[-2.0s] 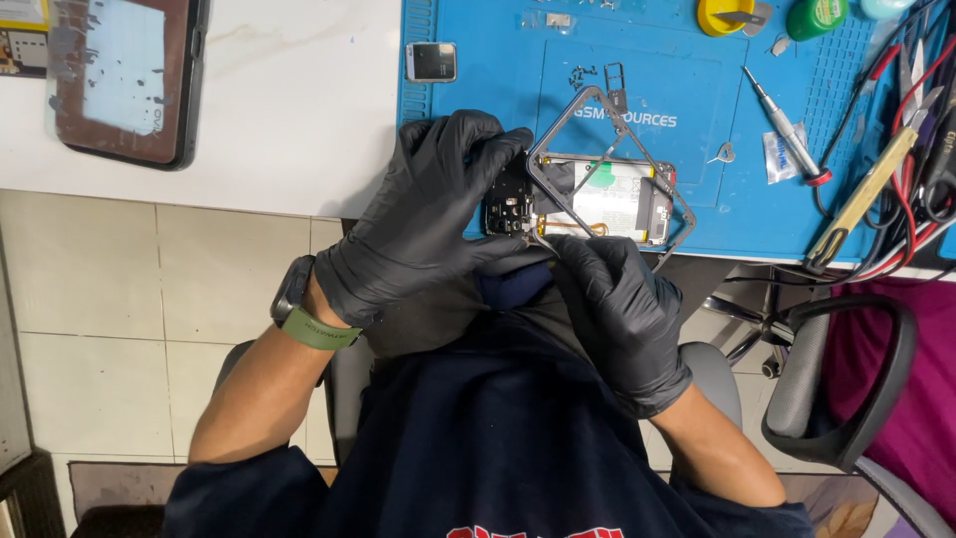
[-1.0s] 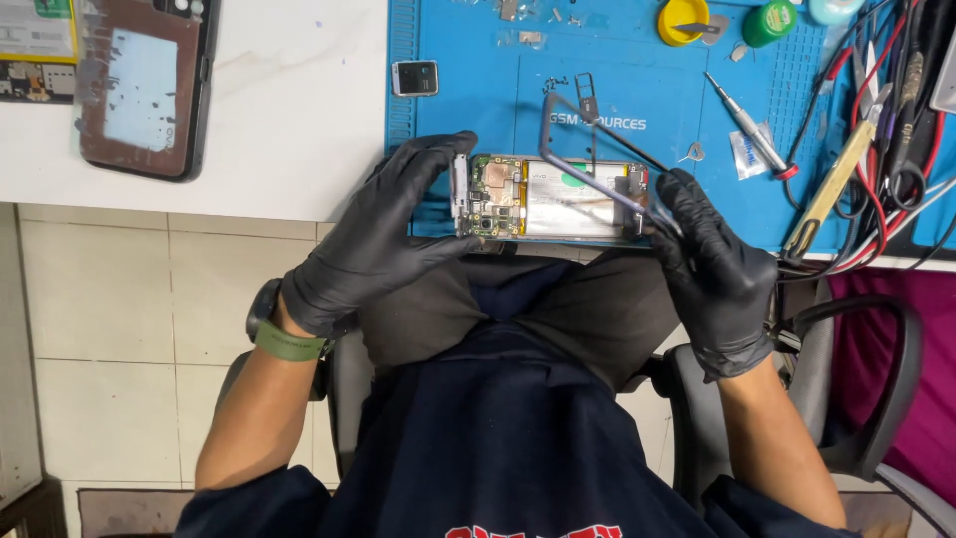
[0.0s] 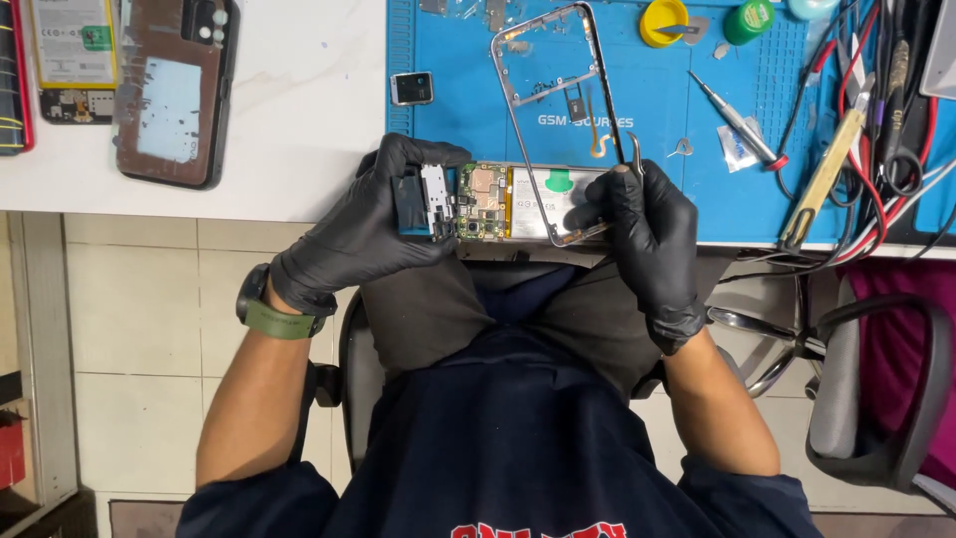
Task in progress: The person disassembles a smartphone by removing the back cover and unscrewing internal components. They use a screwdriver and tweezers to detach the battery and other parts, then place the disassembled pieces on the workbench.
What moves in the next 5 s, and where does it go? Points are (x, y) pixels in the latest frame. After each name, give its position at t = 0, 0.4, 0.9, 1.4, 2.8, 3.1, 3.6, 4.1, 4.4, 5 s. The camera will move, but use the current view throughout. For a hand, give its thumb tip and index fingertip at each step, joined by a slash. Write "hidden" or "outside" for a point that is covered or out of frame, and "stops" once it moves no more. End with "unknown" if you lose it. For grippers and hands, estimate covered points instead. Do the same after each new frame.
phone mid-frame: (565, 126) (559, 125) (553, 126) (551, 122) (500, 201) (518, 238) (518, 175) (599, 109) (611, 109) (637, 121)
metal tweezers: (636, 157) (630, 149) (626, 147) (625, 145) (572, 172) (532, 148) (537, 96) outside (680, 1) (720, 22)
black and silver motherboard cover: (430, 200) (427, 198) (434, 207) (331, 205) (461, 190) (476, 215) (483, 147) (573, 61) (585, 63) (618, 79)
clear pinkish phone case: (173, 90) (173, 90) (173, 90) (173, 90) (173, 90) (173, 90) (173, 90) (73, 85) (225, 53) (209, 67)
light blue phone back cover: (173, 102) (173, 102) (173, 102) (173, 102) (173, 102) (173, 102) (173, 102) (117, 110) (237, 73) outside
left hand: (448, 238)/(453, 156) (455, 241)/(445, 158) (480, 251)/(431, 159) (385, 226)/(298, 155) (444, 166)/(449, 180) (465, 199)/(475, 214) (194, 95)/(105, 75) (80, 86)/(36, 58) (213, 24)/(185, 9) (242, 7)/(251, 2)
right hand: (620, 171)/(597, 197) (614, 166)/(592, 192) (609, 167)/(591, 190) (597, 155)/(575, 187) (549, 186)/(559, 178) (504, 208)/(508, 169) (508, 137)/(512, 154) (605, 65)/(613, 76) (624, 62)/(680, 107) (655, 77)/(675, 104)

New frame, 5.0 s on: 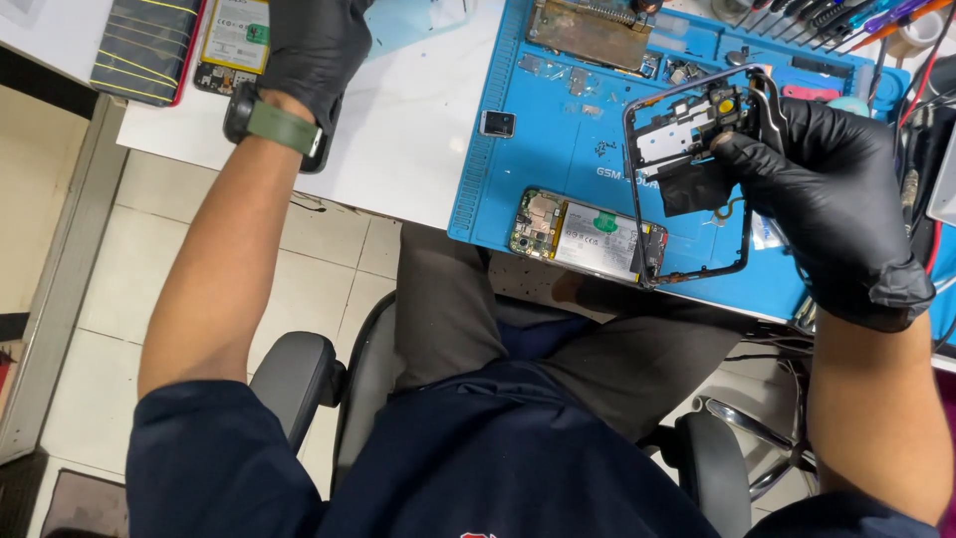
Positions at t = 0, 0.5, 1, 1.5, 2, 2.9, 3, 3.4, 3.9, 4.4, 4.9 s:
phone mid-frame: (690, 176) (699, 190) (714, 206) (706, 198) (695, 194) (536, 171) (535, 181) (523, 187) (514, 200) (469, 193) (603, 222)
metal tweezers: (771, 111) (780, 130) (800, 155) (783, 148) (765, 138) (582, 106) (571, 121) (546, 122) (563, 145) (735, 220) (773, 238)
black and silver motherboard cover: (683, 139) (692, 154) (709, 171) (698, 163) (687, 156) (526, 121) (522, 133) (516, 142) (498, 165) (428, 183) (564, 213)
clear pinkish phone case: (361, 68) (349, 73) (454, 135) (350, 163) hidden hidden hidden hidden hidden hidden hidden
light blue phone back cover: (415, 18) (419, 77) stops
black phone case: (291, 112) (291, 112) (291, 112) (291, 112) (282, 119) (529, 182) (531, 181) (518, 189) (513, 202) (475, 194) (611, 220)
white paper slip: hidden hidden (260, 135) (260, 135) (260, 134) (526, 234) (529, 236) (530, 245) (519, 257) (513, 213) (633, 246)
left hand: (378, 35)/(387, 32) (330, 46)/(342, 43) (420, 116)/(412, 121) (337, 142)/(339, 128) (296, 145)/(226, 105) (498, 231)/(478, 182) (482, 215)/(494, 168) (496, 239)/(492, 199) (465, 210)/(481, 175) (462, 220)/(438, 189) (543, 280)/(561, 245)
right hand: (713, 142)/(726, 166) (728, 156)/(773, 206) (742, 175)/(783, 225) (734, 165)/(763, 206) (723, 162)/(735, 186) (556, 117)/(580, 165) (551, 131)/(568, 159) (559, 157)/(578, 83) (585, 154)/(585, 111) (752, 240)/(742, 207) (617, 284)/(658, 185)

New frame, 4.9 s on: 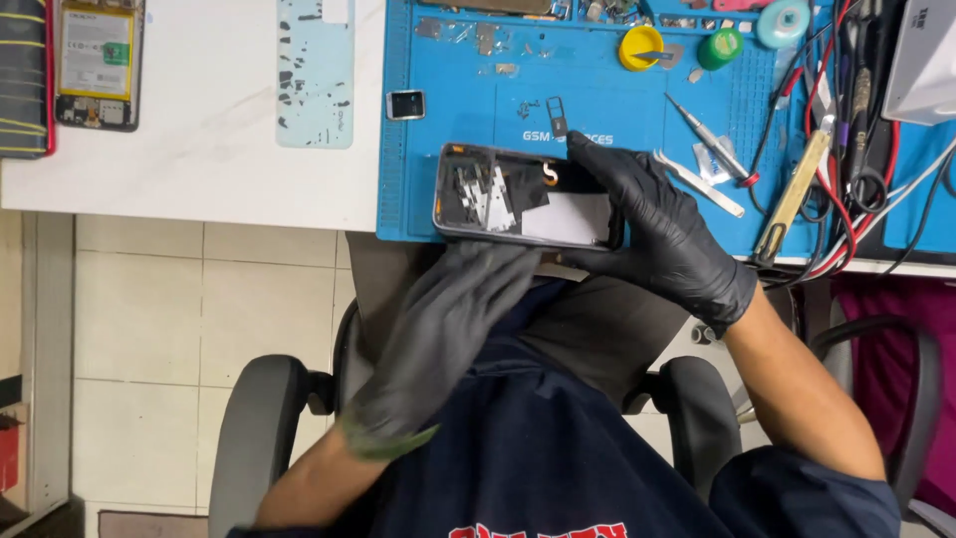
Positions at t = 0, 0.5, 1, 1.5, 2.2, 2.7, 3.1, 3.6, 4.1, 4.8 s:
phone mid-frame: (529, 199) (537, 190) stops
black and silver motherboard cover: (487, 196) (512, 186) (520, 205) (516, 201) (513, 199) (516, 200) hidden hidden hidden hidden
white paper slip: (566, 218) (568, 207) (551, 213) (548, 215) (555, 198) (534, 212) (542, 202) (530, 201) stops
SIM card tray: (557, 117) (557, 117) (557, 117) (557, 117) (557, 117) (557, 117) (557, 117) (557, 117) (573, 109) (583, 110)
left hand: (477, 273)/(492, 231) (517, 262)/(522, 191) (536, 243)/(545, 148) (539, 242)/(535, 132) (551, 246)/(537, 135) (551, 247)/(539, 144) (537, 244)/(539, 147) (539, 238)/(538, 164) (541, 232)/(562, 188) (536, 238)/(552, 178)
right hand: (560, 259)/(576, 149) (600, 204)/(596, 163) (589, 224)/(558, 177) (572, 207)/(551, 165) (574, 196)/(570, 172) (551, 193)/(582, 176) (542, 247)/(549, 208) (551, 131)/(584, 115) (588, 116)/(578, 87) (591, 130)/(588, 105)

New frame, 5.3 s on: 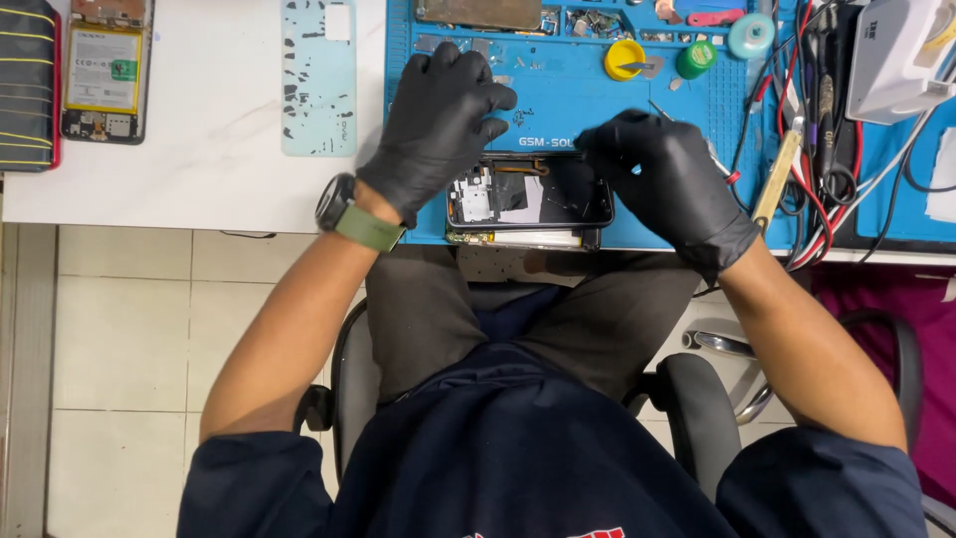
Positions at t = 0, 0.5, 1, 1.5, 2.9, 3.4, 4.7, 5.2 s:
phone mid-frame: (529, 191) (529, 191) (529, 191) (529, 191) (539, 194) (538, 191) (532, 188) (525, 172)
black and silver motherboard cover: (478, 196) (478, 196) (478, 196) (478, 196) (474, 198) (477, 192) (473, 193) (469, 177)
black phone case: (529, 191) (529, 191) (529, 191) (529, 191) (542, 194) (541, 191) (533, 188) (525, 172)
white paper slip: (523, 202) (523, 202) (523, 202) (523, 202) (527, 202) (528, 200) (522, 194) (519, 181)
SIM card tray: (565, 164) (568, 201) (568, 201) (568, 201) (571, 202) (569, 199) (565, 194) (565, 178)
bunch of tiny screws: (521, 118) hidden hidden hidden (566, 188) (565, 186) (563, 179) (559, 162)
left hand: (502, 125)/(503, 107) (530, 133)/(507, 102) (559, 139)/(502, 92) (528, 96)/(515, 107) (558, 104)/(553, 115) (530, 126)/(526, 89) (529, 102)/(538, 102) (406, 136)/(412, 81)
right hand: (597, 156)/(581, 148) (691, 83)/(675, 58) (697, 140)/(692, 113) (701, 157)/(696, 131) (586, 236)/(611, 144) (586, 236)/(605, 147) (581, 228)/(606, 140) (579, 215)/(597, 120)

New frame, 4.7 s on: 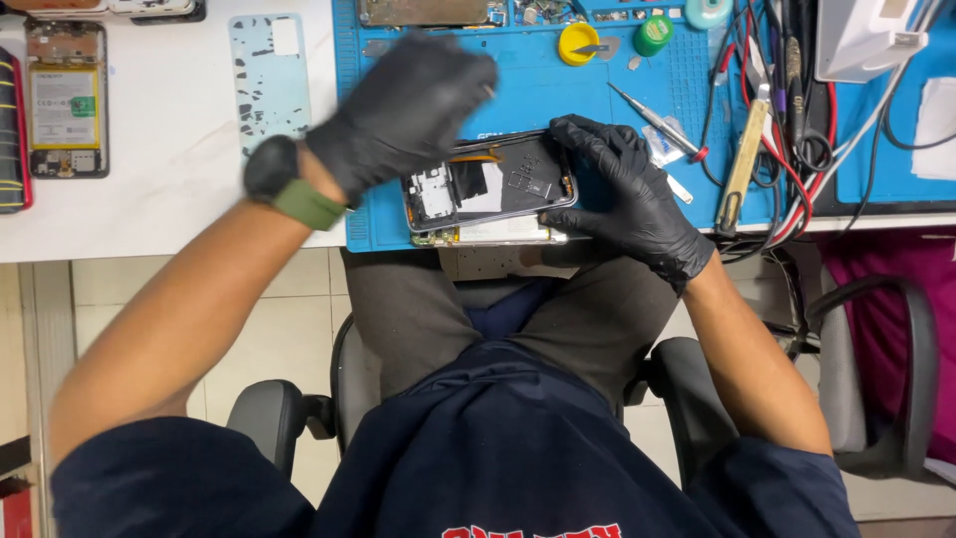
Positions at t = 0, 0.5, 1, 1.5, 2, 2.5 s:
phone mid-frame: (490, 182) (481, 167) (476, 117) (496, 119) stops
black and silver motherboard cover: (436, 193) (431, 177) (427, 127) hidden hidden hidden
black phone case: (490, 182) (481, 167) (475, 117) (500, 118) stops
white paper slip: (484, 190) (480, 176) (476, 129) hidden hidden hidden
SIM card tray: (530, 185) (525, 169) (520, 123) hidden hidden hidden
square camera lens cover: hidden (363, 121) (356, 115) (490, 114) (490, 120) hidden
bunch of tiny screws: (523, 170) (512, 154) (511, 109) hidden hidden hidden
left hand: (473, 96)/(482, 95) (360, 142)/(358, 86) (355, 128)/(328, 68) (492, 126)/(466, 70) (471, 110)/(472, 80) (480, 114)/(498, 116)
right hand: (546, 219)/(559, 127) (539, 206)/(543, 107) (536, 157)/(538, 61) (538, 109)/(535, 88) (533, 108)/(521, 89) (535, 108)/(521, 93)

